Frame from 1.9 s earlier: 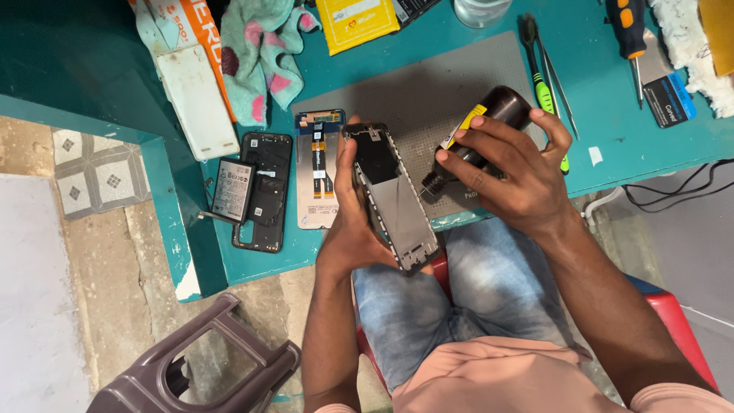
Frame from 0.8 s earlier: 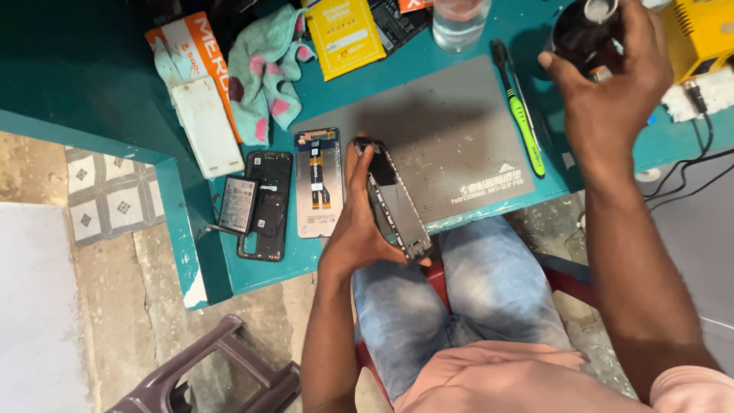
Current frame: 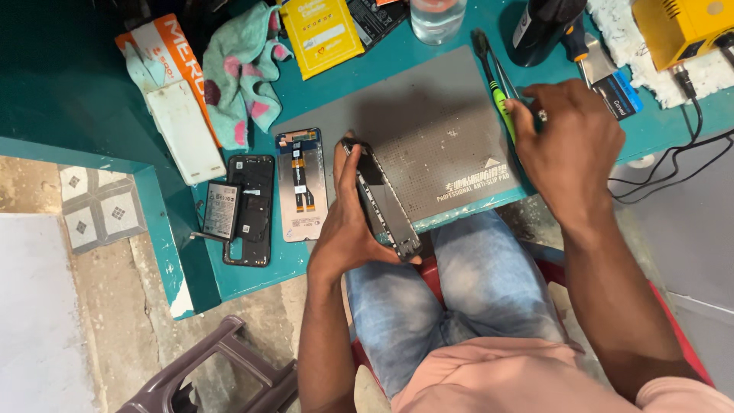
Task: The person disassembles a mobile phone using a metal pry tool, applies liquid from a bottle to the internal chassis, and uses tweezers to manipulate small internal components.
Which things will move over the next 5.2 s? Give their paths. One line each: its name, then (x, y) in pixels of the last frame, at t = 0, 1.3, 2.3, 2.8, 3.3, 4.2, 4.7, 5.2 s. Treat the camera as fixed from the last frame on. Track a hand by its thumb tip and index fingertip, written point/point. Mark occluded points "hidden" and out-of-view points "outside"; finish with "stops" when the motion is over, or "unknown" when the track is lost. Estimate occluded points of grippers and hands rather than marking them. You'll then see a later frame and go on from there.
metal tweezers: (508, 83) (412, 98) (417, 90) (412, 81) (403, 85) (404, 86) (384, 82) (391, 80)
right hand: (519, 109)/(532, 99) (420, 116)/(411, 98) (395, 124)/(417, 90) (388, 124)/(398, 95) (383, 125)/(397, 96) (383, 127)/(394, 100) (376, 129)/(388, 94) (382, 136)/(390, 101)

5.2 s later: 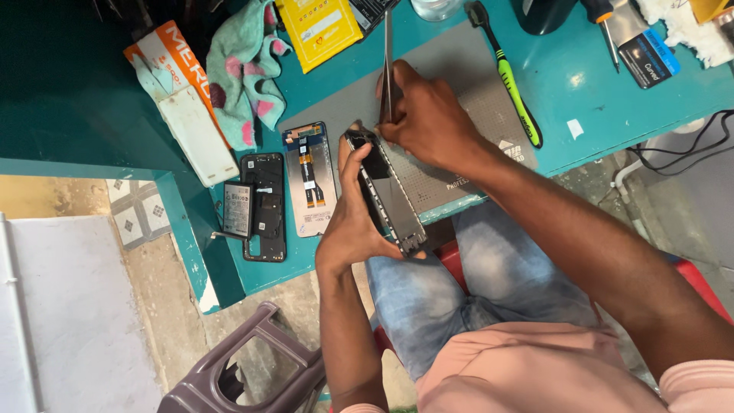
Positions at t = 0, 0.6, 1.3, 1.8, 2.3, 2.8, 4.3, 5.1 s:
metal tweezers: (388, 69) (400, 71) (404, 73) (411, 78) (413, 83) (420, 99) (429, 112) (432, 122)
right hand: (383, 130)/(388, 92) (385, 131)/(393, 98) (384, 134)/(396, 101) (385, 131)/(399, 102) (391, 138)/(401, 108) (396, 154)/(407, 124) (403, 161)/(416, 133) (406, 171)/(418, 141)

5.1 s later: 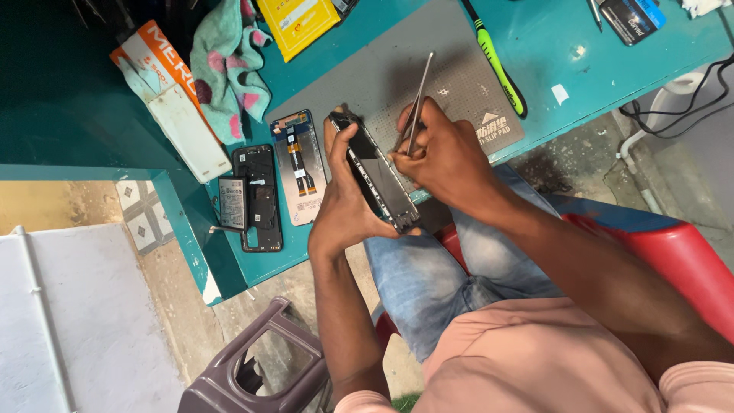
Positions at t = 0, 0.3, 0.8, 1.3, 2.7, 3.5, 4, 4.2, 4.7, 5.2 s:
metal tweezers: (416, 104) (419, 102) (421, 105) (438, 123) (465, 154) (468, 148) (563, 199) (526, 224) (513, 218) (561, 223)
right hand: (393, 156)/(404, 125) (394, 152)/(406, 123) (395, 156)/(407, 126) (407, 173)/(421, 143) (428, 195)/(445, 169) (434, 193)/(449, 162) (484, 183)/(505, 177) (492, 180)/(492, 183) (515, 206)/(502, 193) (514, 195)/(524, 179)

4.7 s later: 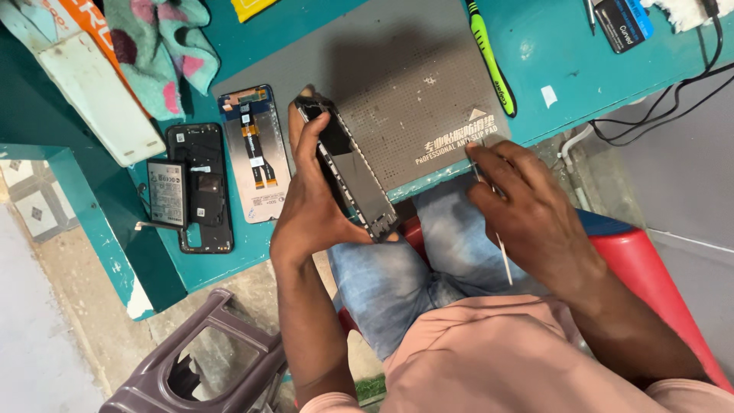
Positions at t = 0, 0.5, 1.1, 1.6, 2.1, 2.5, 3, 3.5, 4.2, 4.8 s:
metal tweezers: (492, 218) (544, 229) (392, 48) (375, 36) (376, 40) (375, 40) (374, 36) (369, 31) (377, 36) (380, 40)
right hand: (494, 205)/(484, 192) (496, 195)/(509, 180) (346, 88)/(360, 60) (341, 79)/(356, 52) (337, 82)/(355, 55) (338, 82)/(354, 57) (338, 82)/(352, 58) (341, 88)/(353, 64) (345, 91)/(357, 68) (345, 94)/(357, 71)

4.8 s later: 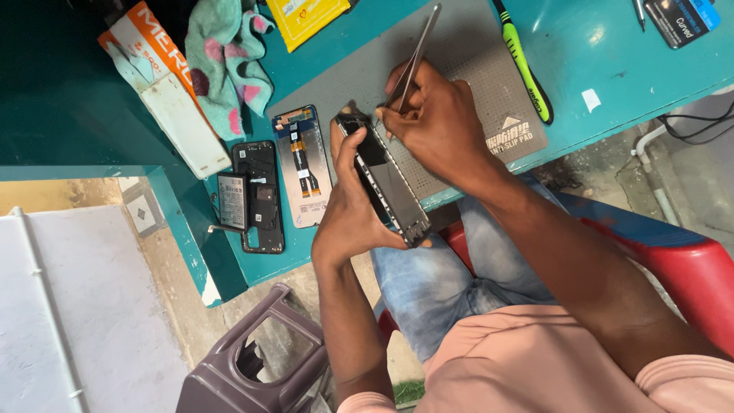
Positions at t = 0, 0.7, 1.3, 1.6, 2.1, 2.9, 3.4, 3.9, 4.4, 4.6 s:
metal tweezers: (414, 60) (414, 62) (414, 59) (420, 67) (428, 94) (442, 100) (438, 98) (439, 107) (447, 117) (447, 114)
right hand: (381, 112)/(393, 91) (382, 115)/(394, 93) (381, 113)/(395, 91) (388, 122)/(400, 101) (395, 144)/(408, 122) (401, 147)/(413, 126) (400, 147)/(412, 125) (402, 151)/(413, 129) (408, 161)/(420, 139) (408, 158)/(420, 138)

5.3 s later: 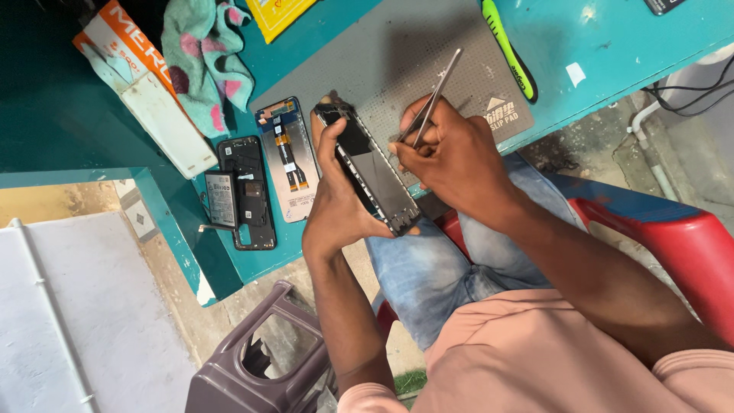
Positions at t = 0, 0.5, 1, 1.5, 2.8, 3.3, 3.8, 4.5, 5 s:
phone chassis: (368, 169) (368, 167) (370, 164) (370, 165) (370, 165) (370, 167) (369, 167) (366, 167) (354, 172)
metal tweezers: (431, 99) (441, 111) (453, 116) (453, 121) (463, 147) (467, 141) (464, 152) (492, 137) (403, 84)
green and black toothbrush: (499, 30) (499, 30) (499, 30) (499, 30) (499, 30) (499, 30) (499, 30) (499, 30) (485, 18)
left hand: (415, 233)/(337, 122) (418, 235)/(336, 121) (419, 229)/(343, 119) (418, 229)/(342, 119) (418, 234)/(338, 120) (419, 234)/(339, 121) (419, 229)/(338, 120) (414, 236)/(332, 117) (410, 234)/(303, 139)
right hand: (394, 148)/(406, 125) (399, 152)/(411, 130) (409, 160)/(421, 141) (408, 161)/(422, 142) (423, 176)/(438, 155) (420, 175)/(435, 154) (422, 182)/(437, 163) (432, 167)/(449, 136) (471, 50)/(495, 13)

